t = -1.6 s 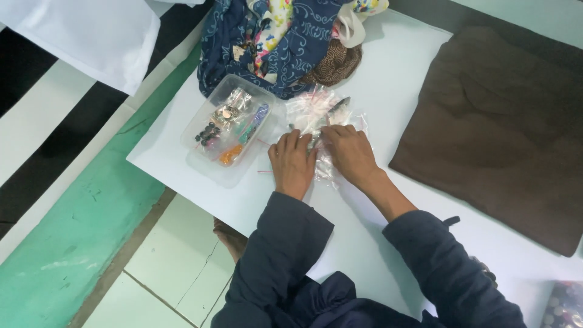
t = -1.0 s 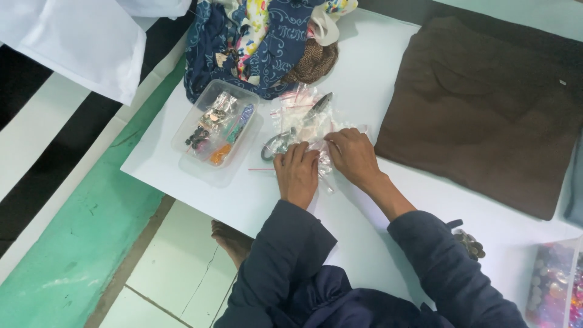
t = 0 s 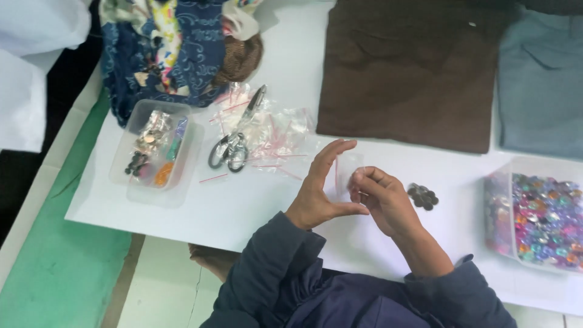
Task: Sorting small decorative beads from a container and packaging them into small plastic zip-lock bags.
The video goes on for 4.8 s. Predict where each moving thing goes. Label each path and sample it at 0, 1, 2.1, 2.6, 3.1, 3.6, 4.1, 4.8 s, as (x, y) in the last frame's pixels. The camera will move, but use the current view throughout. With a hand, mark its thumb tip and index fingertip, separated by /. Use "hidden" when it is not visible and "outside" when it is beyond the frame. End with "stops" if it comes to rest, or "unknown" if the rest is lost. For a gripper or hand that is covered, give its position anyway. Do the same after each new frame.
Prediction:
small clear zip-lock bag with red strip: (347, 177) (424, 194) (418, 197) (417, 196) (413, 198) (414, 200) (414, 194) (410, 187)
left hand: (369, 216)/(349, 145) (420, 205)/(431, 170) (425, 216)/(420, 179) (424, 214)/(422, 177) (423, 210)/(421, 183) (425, 209)/(424, 184) (425, 203)/(417, 175) (417, 192)/(410, 176)
right hand: (356, 175)/(352, 178) (415, 204)/(417, 204) (411, 208)/(415, 211) (411, 205)/(417, 207) (423, 197)/(425, 201) (420, 198)/(428, 195) (421, 196)/(418, 194) (466, 191)/(461, 185)

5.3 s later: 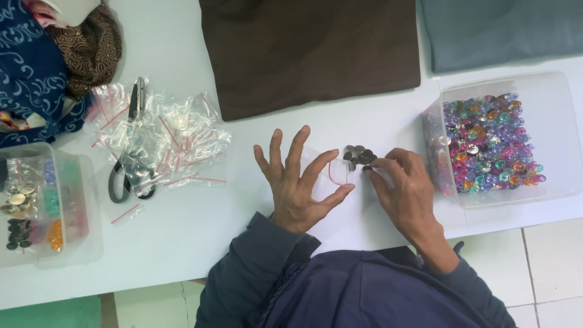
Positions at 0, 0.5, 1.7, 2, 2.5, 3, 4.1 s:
small clear zip-lock bag with red strip: (339, 171) (344, 172) (328, 165) (342, 168) (334, 170) (330, 163) (333, 168)
left hand: (355, 179)/(335, 155) (360, 181)/(342, 153) (349, 180)/(324, 143) (353, 185)/(342, 151) (351, 185)/(335, 148) (350, 178)/(327, 140) (349, 182)/(334, 147)
right hand: (373, 170)/(375, 163) (370, 166)/(370, 158) (381, 149)/(380, 143) (376, 156)/(377, 152) (377, 151)/(378, 150) (367, 148)/(367, 139) (364, 145)/(362, 141)

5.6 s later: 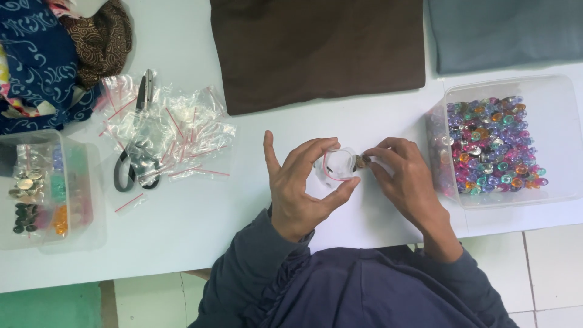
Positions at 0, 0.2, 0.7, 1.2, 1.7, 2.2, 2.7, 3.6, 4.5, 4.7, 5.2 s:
small clear zip-lock bag with red strip: (336, 166) (341, 166) (331, 163) (341, 167) (330, 160) (341, 164) (334, 158) (338, 165) (340, 137) (336, 144) (336, 140)
dark round metallic button: hidden hidden hidden hidden (371, 164) (353, 157) hidden hidden hidden hidden hidden
left hand: (357, 179)/(333, 143) (357, 177)/(340, 145) (349, 174)/(328, 141) (358, 177)/(342, 146) (350, 172)/(327, 140) (355, 176)/(340, 144) (350, 167)/(331, 139) (355, 174)/(339, 146) (348, 149)/(325, 111) (333, 149)/(332, 141) (330, 142)/(327, 143)
right hand: (373, 163)/(369, 153) (377, 156)/(374, 151) (365, 150)/(368, 147) (364, 148)/(369, 148) (374, 160)/(373, 153) (363, 157)/(363, 152) (353, 173)/(353, 165) (366, 153)/(365, 145) (345, 157)/(353, 145) (346, 148)/(349, 144) (342, 160)/(343, 154)

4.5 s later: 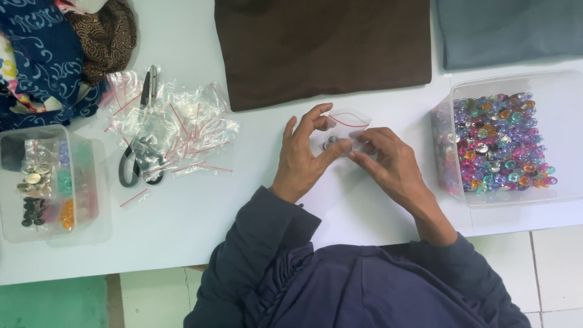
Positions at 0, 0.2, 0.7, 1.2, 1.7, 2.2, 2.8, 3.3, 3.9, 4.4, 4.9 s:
small clear zip-lock bag with red strip: (344, 133) (339, 140) (340, 136) (353, 137) (351, 135) (346, 137) (348, 149) (350, 149) (345, 133) (352, 139) (345, 143)
left hand: (352, 144)/(329, 107) (337, 145)/(335, 137) (334, 138)/(331, 139) (346, 157)/(336, 151) (337, 137)/(336, 127) (339, 145)/(340, 128) (346, 154)/(337, 153) (342, 153)/(345, 145) (337, 144)/(331, 139) (335, 146)/(332, 146) (345, 155)/(333, 161)
right hand: (349, 153)/(357, 141) (350, 144)/(353, 140) (345, 156)/(347, 150) (356, 145)/(353, 143) (357, 144)/(362, 144) (356, 142)/(358, 143) (354, 145)/(356, 150) (357, 147)/(354, 144) (354, 142)/(357, 143) (353, 143)/(364, 150) (349, 151)/(351, 147)

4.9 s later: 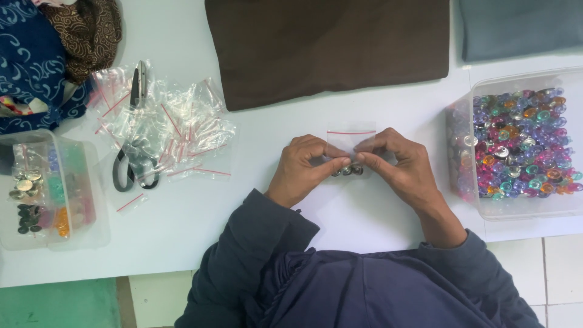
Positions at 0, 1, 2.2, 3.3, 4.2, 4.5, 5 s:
small clear zip-lock bag with red strip: (350, 149) (353, 159) (351, 158) (352, 161) (352, 157) (350, 153) (347, 150)
left hand: (350, 163)/(337, 169) (348, 160)/(342, 158) (338, 148)/(337, 142) (345, 157)/(343, 151) (344, 155)/(341, 147) (346, 155)/(338, 152) (340, 154)/(331, 156)
right hand: (355, 158)/(356, 154) (356, 160)/(356, 151) (370, 147)/(370, 141) (369, 151)/(369, 147) (348, 161)/(350, 154) stops

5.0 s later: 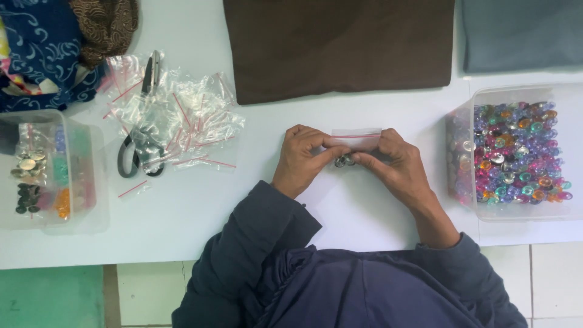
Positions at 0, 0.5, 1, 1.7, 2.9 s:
small clear zip-lock bag with red strip: (353, 147) (292, 158) (129, 210) outside outside
left hand: (346, 150)/(337, 152) (287, 171)/(287, 164) (110, 213)/(120, 205) outside (24, 173)/(44, 175)
right hand: (351, 156)/(355, 155) (301, 168)/(297, 168) (158, 214)/(147, 186) (14, 160)/(3, 134) outside

